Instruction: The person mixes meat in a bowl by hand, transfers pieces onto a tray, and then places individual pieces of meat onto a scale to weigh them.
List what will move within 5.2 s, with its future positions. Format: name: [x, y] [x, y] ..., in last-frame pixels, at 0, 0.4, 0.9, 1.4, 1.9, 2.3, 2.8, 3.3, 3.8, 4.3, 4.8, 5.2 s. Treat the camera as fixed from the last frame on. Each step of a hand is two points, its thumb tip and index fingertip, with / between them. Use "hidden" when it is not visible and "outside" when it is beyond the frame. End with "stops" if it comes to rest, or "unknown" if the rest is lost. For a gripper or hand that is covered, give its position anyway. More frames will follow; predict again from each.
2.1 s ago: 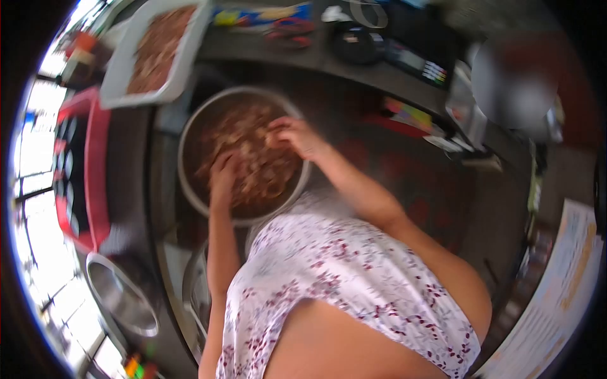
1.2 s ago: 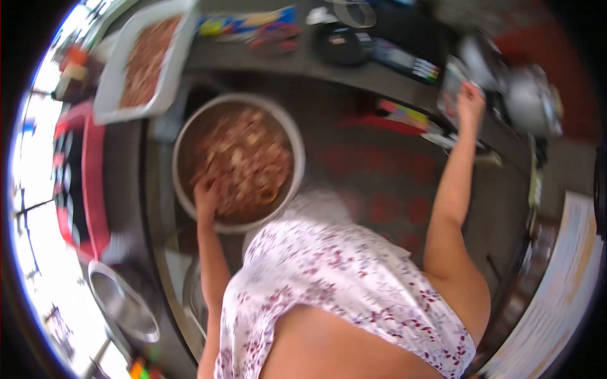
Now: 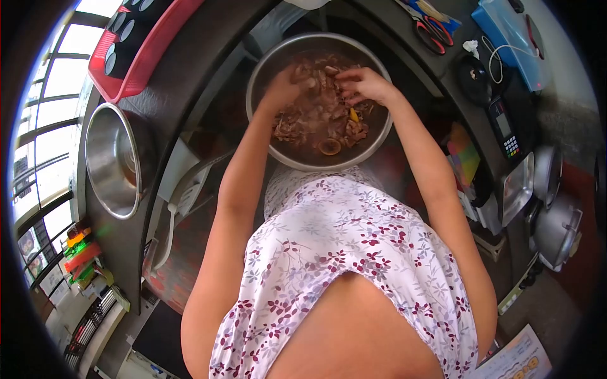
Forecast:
left hand: [307, 81]/[298, 63] [287, 103]/[290, 97] [295, 113]/[295, 109] [292, 90]/[292, 79] [323, 84]/[326, 74] [309, 84]/[310, 82] [300, 101]/[304, 101] [319, 105]/[323, 102] [312, 104]/[322, 98] [311, 111]/[315, 98] [309, 101]/[307, 101] [295, 91]/[297, 91]
right hand: [340, 85]/[338, 78] [356, 111]/[357, 109] [346, 121]/[338, 114] [344, 69]/[340, 62] [364, 100]/[356, 93] [335, 120]/[329, 111] [345, 103]/[335, 106] [354, 96]/[344, 100] [327, 107]/[328, 96] [349, 100]/[340, 102] [346, 104]/[330, 99] [350, 111]/[341, 103]

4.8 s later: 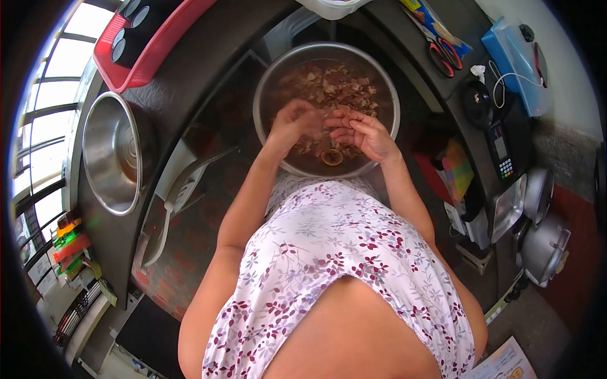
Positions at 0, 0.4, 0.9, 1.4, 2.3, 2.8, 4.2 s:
left hand: [315, 110]/[314, 110] [302, 99]/[304, 99] [287, 94]/[294, 84] [281, 103]/[290, 95] [319, 114]/[316, 110] [322, 100]/[328, 96] [326, 120]/[328, 113]
right hand: [352, 116]/[336, 110] [353, 123]/[345, 114] [290, 143]/[279, 132] [327, 110]/[318, 99] [362, 121]/[360, 113] [349, 124]/[343, 115] [334, 128]/[334, 124]

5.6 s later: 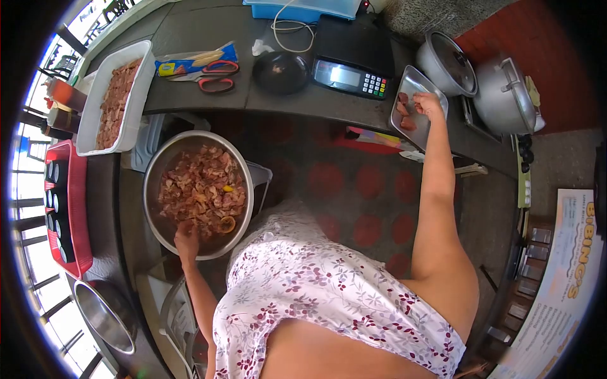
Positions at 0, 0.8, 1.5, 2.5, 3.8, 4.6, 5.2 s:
heap of marinated meat: [201, 191] [201, 191] [201, 191] [198, 193] [202, 192] [190, 198] [187, 199]
reddish meat slice: [415, 103] [409, 86] [410, 93] hidden hidden hidden hidden
left hand: [194, 224]/[190, 219] [194, 221]/[189, 218] [189, 220]/[185, 215] [182, 202]/[184, 208] [198, 208]/[193, 209] [173, 213]/[181, 206] [176, 213]/[180, 195]
right hand: [412, 93]/[411, 93] [416, 81]/[416, 79] [421, 94]/[411, 86] [213, 197]/[211, 179] [232, 194]/[229, 187] [209, 195]/[207, 200] [206, 196]/[200, 194]

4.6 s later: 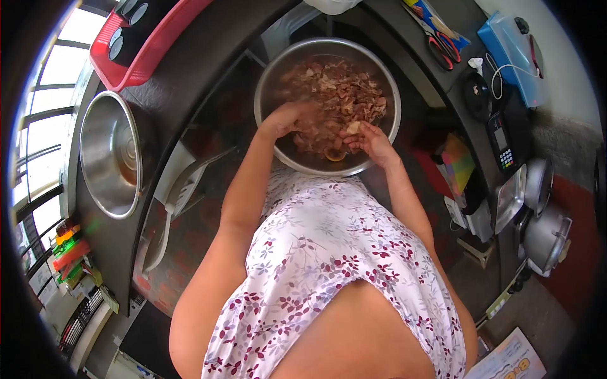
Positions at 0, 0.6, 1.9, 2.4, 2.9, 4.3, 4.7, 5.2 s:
heap of marinated meat: [332, 106] [335, 105] [338, 108] [341, 112] [337, 106] [346, 111] stops
pale fatty meat piece: [354, 128] [362, 126] [387, 135] hidden hidden [518, 205] [506, 198] [512, 195]
left hand: [312, 106]/[319, 105] [323, 110]/[334, 97] [336, 95]/[349, 99] [329, 89]/[329, 89] [359, 129]/[357, 118] [319, 115]/[322, 107] [310, 112]/[311, 103] [300, 112]/[302, 104]
right hand: [360, 121]/[349, 122] [365, 122]/[358, 114] [375, 125]/[369, 120] [378, 127]/[376, 119] [381, 130]/[374, 125] [509, 199]/[507, 201] [500, 200]/[502, 199] [497, 204]/[498, 201]

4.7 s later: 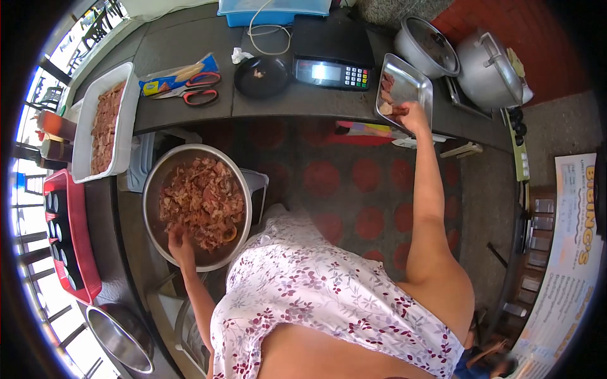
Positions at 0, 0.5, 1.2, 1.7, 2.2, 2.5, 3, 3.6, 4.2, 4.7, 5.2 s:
dark red meat slice: [400, 111] [397, 116] [406, 97] [396, 73] hidden hidden hidden hidden hidden hidden hidden
left hand: [184, 228]/[180, 221] [181, 232]/[178, 226] [183, 230]/[180, 223] [186, 236]/[184, 231] [176, 242]/[176, 236] [181, 232]/[180, 228] [199, 225]/[198, 217] [192, 231]/[186, 226] [183, 216]/[184, 214] [208, 207]/[202, 199] [184, 226]/[183, 220]
right hand: [398, 110]/[400, 106] [397, 117]/[396, 114] [407, 93]/[407, 92] [404, 71]/[400, 65] [407, 62]/[402, 49] [319, 76]/[312, 62] [207, 219]/[192, 214] [222, 225]/[211, 219] [226, 219]/[216, 205] [223, 219]/[215, 204] [228, 205]/[225, 197]

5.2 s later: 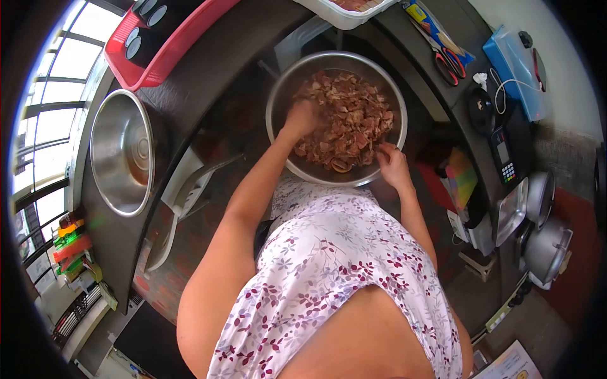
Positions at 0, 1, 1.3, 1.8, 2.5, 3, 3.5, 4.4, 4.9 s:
small black dish: [480, 111] [480, 111] [480, 111] [480, 111] [480, 111] [480, 111] [480, 111] [480, 109] [526, 139]
left hand: [317, 121]/[320, 115] [314, 112]/[317, 113] [319, 113]/[320, 114] [333, 132]/[332, 127] [331, 127]/[341, 119] [343, 111]/[350, 115] [338, 123]/[340, 119] [372, 128]/[370, 120] [356, 120]/[355, 115]
right hand: [380, 151]/[381, 142] [365, 141]/[361, 141] [352, 162]/[353, 151] [355, 144]/[353, 139] [393, 133]/[391, 127] [367, 138]/[369, 117] [495, 175]/[501, 167] [489, 137]/[488, 134] [532, 156]/[529, 156]

